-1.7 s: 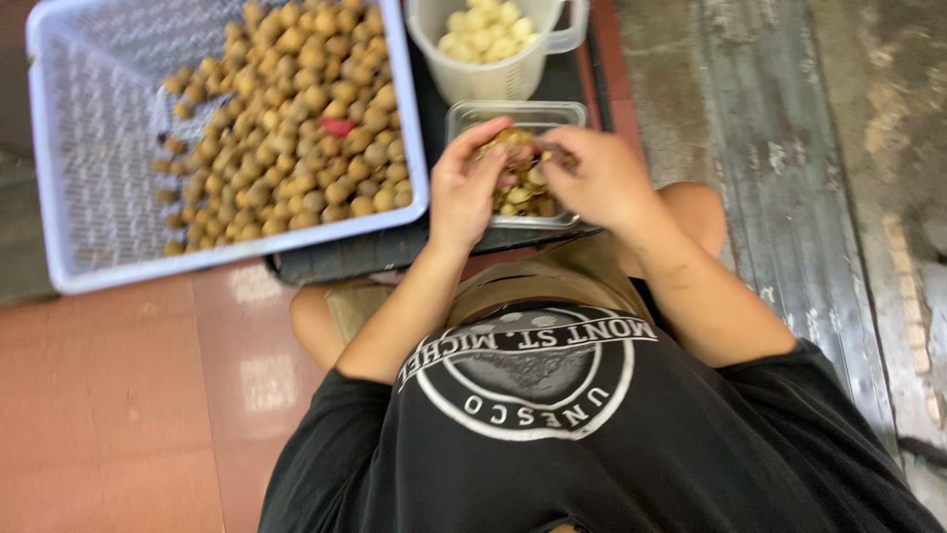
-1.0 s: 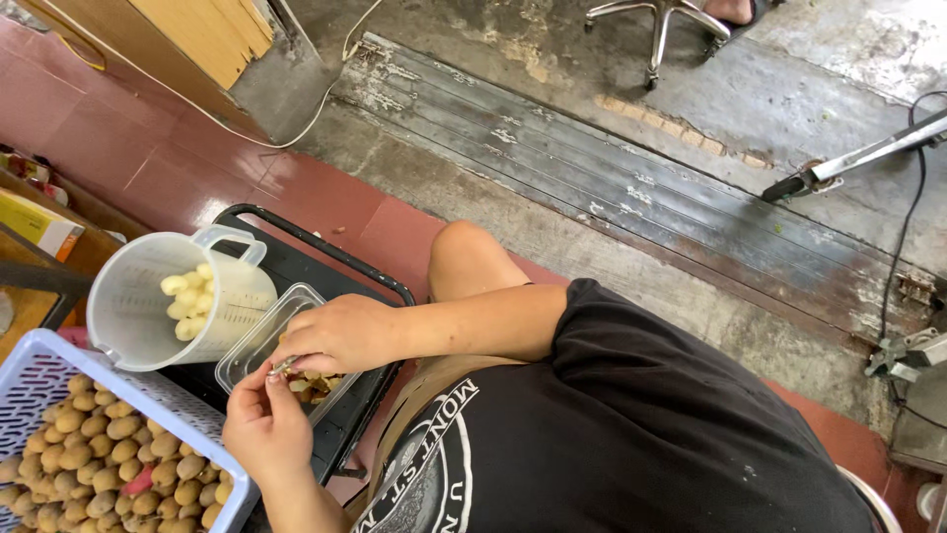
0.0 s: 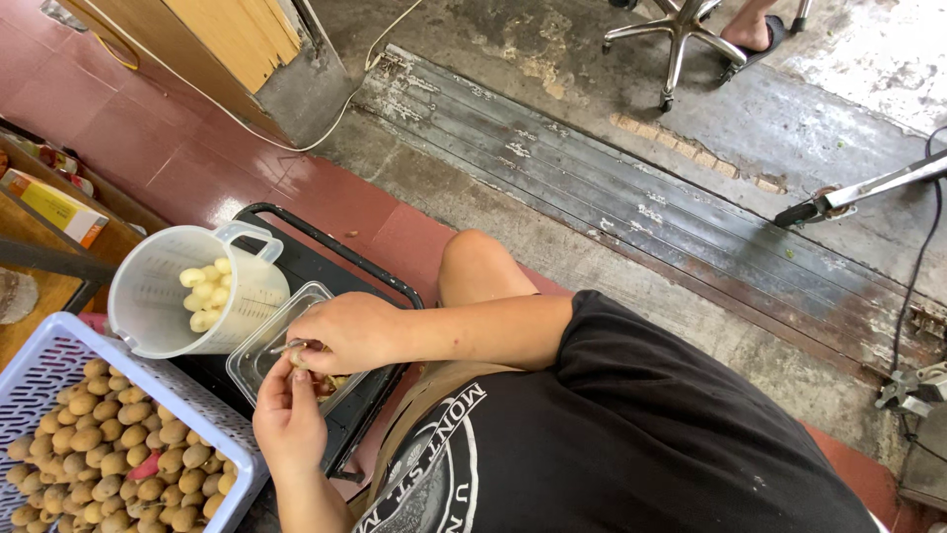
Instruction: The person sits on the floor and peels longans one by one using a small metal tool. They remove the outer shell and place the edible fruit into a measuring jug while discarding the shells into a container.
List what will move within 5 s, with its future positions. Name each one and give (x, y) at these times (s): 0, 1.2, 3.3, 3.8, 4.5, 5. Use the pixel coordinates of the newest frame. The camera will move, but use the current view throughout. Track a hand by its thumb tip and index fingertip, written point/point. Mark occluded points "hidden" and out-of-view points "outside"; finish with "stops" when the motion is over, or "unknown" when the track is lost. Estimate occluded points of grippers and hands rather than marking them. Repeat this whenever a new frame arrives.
small metal peeling tool: (290, 346) (292, 356) (220, 277) (275, 291) (312, 376) (274, 401)
left hand: (302, 373)/(301, 350) (289, 379)/(291, 366) (309, 376)/(303, 363) (253, 400)/(236, 389) (122, 416)/(108, 419) (232, 430)/(222, 396)
right hand: (304, 362)/(301, 350) (302, 374)/(307, 361) (206, 303)/(222, 295) (268, 313)/(263, 309) (328, 379)/(303, 379) (290, 394)/(269, 397)

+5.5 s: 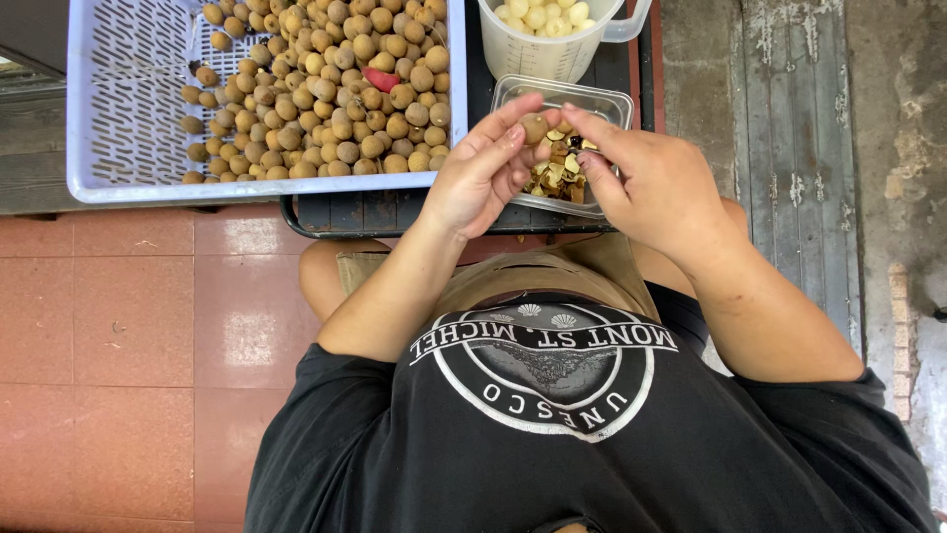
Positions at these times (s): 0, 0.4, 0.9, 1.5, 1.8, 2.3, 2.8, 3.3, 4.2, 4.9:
small metal peeling tool: (579, 150) (571, 169) (575, 152) (579, 136) (561, 139) (558, 133) (558, 146) (570, 140) (561, 166) (596, 133)
longan: (533, 127) (547, 150) (542, 137) (546, 140) (541, 127) (544, 128) (546, 140) (553, 135) (547, 161) (553, 133)
left hand: (517, 134)/(534, 106) (536, 150)/(558, 125) (541, 147)/(548, 118) (540, 159)/(549, 130) (531, 139)/(536, 103) (542, 144)/(538, 105) (537, 131)/(545, 135) (553, 144)/(554, 130) (539, 130)/(547, 176) (541, 138)/(554, 130)
right hand: (584, 161)/(566, 110) (585, 174)/(554, 131) (572, 153)/(553, 125) (596, 149)/(587, 125) (577, 158)/(574, 146) (568, 144)/(565, 138) (559, 162)/(575, 156) (580, 156)/(591, 149) (565, 169)/(562, 191) (598, 135)/(590, 152)

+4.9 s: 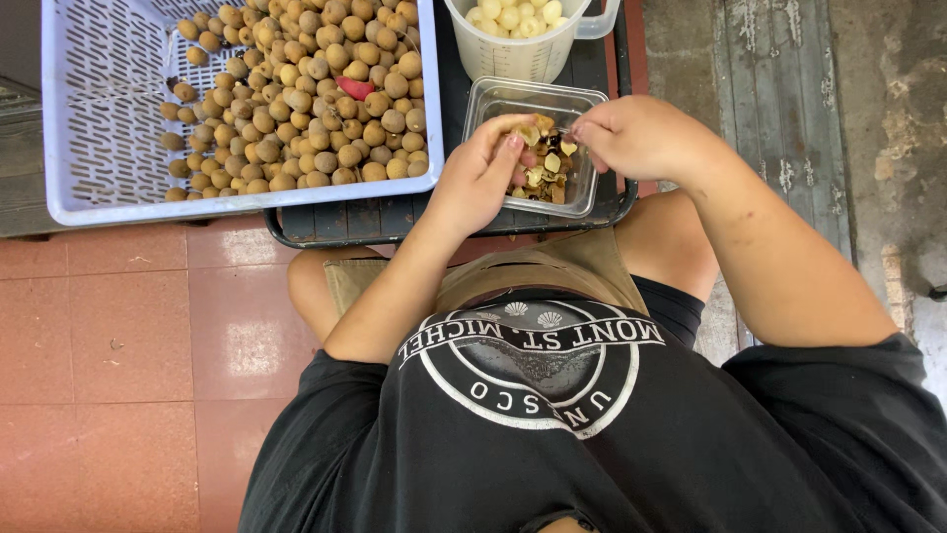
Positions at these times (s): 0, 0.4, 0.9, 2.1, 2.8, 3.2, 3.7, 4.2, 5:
small metal peeling tool: (570, 132) (548, 144) hidden hidden (549, 145) (547, 147) (544, 150) (548, 148) (554, 144)
left hand: (515, 141)/(528, 132) (520, 148)/(531, 102) (522, 150)/(531, 107) (521, 155)/(527, 146) (505, 148)/(509, 142) (524, 160)/(526, 154) (505, 150)/(506, 143) (526, 142)/(515, 119) (535, 152)/(528, 122)
right hand: (572, 134)/(566, 151) (560, 156)/(541, 121) (550, 163)/(533, 125) (559, 167)/(535, 128) (557, 156)/(542, 129) (558, 170)/(537, 129) (553, 162)/(535, 140) (566, 147)/(558, 112) (567, 153)/(552, 135)

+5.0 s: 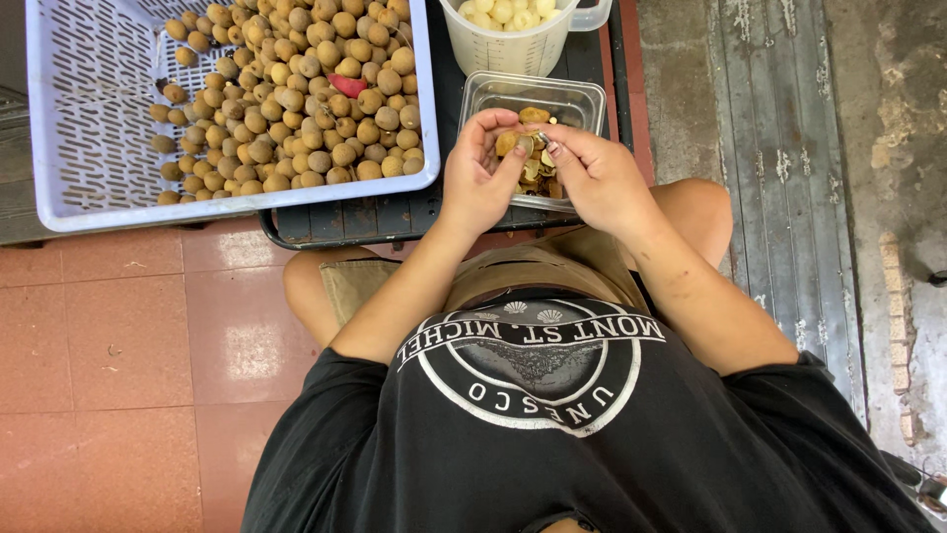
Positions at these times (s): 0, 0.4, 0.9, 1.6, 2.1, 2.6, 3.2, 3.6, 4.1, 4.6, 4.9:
small metal peeling tool: (543, 141) (560, 129) (567, 152) (565, 170) (571, 154) (565, 160) (549, 159) (554, 144) (559, 125) (564, 107) (555, 145)
longan: hidden hidden hidden hidden (421, 87) (537, 180) (512, 132) (514, 142) (512, 140) (545, 178) (519, 141)
left hand: (524, 150)/(516, 120) (508, 145)/(510, 111) (521, 136)/(509, 109) (392, 96)/(371, 71) (413, 91)/(429, 67) (539, 200)/(546, 166) (493, 137)/(510, 114) (504, 142)/(522, 122) (510, 147)/(518, 125) (548, 179)/(554, 168) (521, 152)/(523, 125)
right hand: (556, 150)/(541, 132) (565, 142)/(549, 126) (577, 160)/(573, 115) (566, 183)/(559, 143) (586, 167)/(585, 145) (578, 167)/(584, 142) (553, 169)/(533, 121) (551, 172)/(523, 127) (547, 160)/(519, 125) (576, 106)/(564, 80) (567, 158)/(570, 135)

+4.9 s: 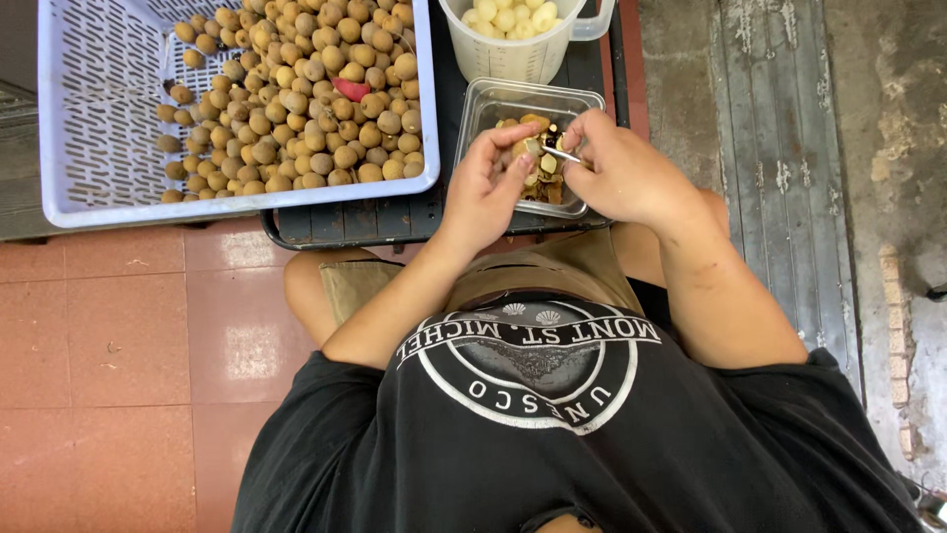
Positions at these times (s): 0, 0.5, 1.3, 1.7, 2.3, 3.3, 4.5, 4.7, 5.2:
small metal peeling tool: (561, 154) (543, 146) (537, 149) (531, 157) (534, 158) (545, 147) (593, 120) (583, 125) (562, 138)
left hand: (528, 160)/(530, 134) (512, 150)/(515, 117) (516, 145)/(526, 127) (512, 121)/(520, 159) (514, 124)/(527, 179) (503, 120)/(524, 157) (524, 149)/(539, 130) (508, 144)/(522, 119) (522, 153)/(526, 116)
right hand: (572, 167)/(575, 145) (561, 161)/(559, 154) (542, 163)/(555, 156) (546, 166)/(561, 168) (552, 177)/(558, 172) (561, 157)/(562, 169) (559, 133)/(563, 136) (559, 137)/(566, 139) (567, 152)/(559, 116)

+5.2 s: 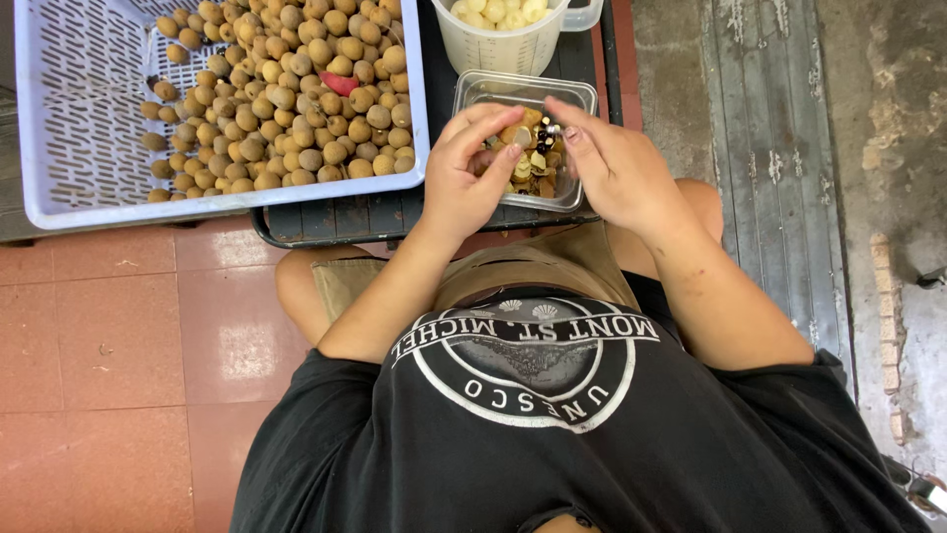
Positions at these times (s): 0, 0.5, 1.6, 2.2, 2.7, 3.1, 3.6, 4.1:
small metal peeling tool: (556, 130) (547, 152) hidden hidden (543, 153) hidden hidden hidden
left hand: (516, 147)/(519, 108) (516, 153)/(525, 130) (539, 155)/(524, 131) (516, 147)/(520, 132) (511, 136)/(512, 115) (512, 136)/(507, 115) (537, 139)/(516, 110) (528, 145)/(527, 97)
right hand: (562, 145)/(553, 107) (559, 162)/(535, 128) (557, 161)/(536, 129) (559, 157)/(540, 128) (548, 157)/(536, 125) (550, 155)/(535, 123) (547, 153)/(530, 127) (565, 144)/(547, 112)

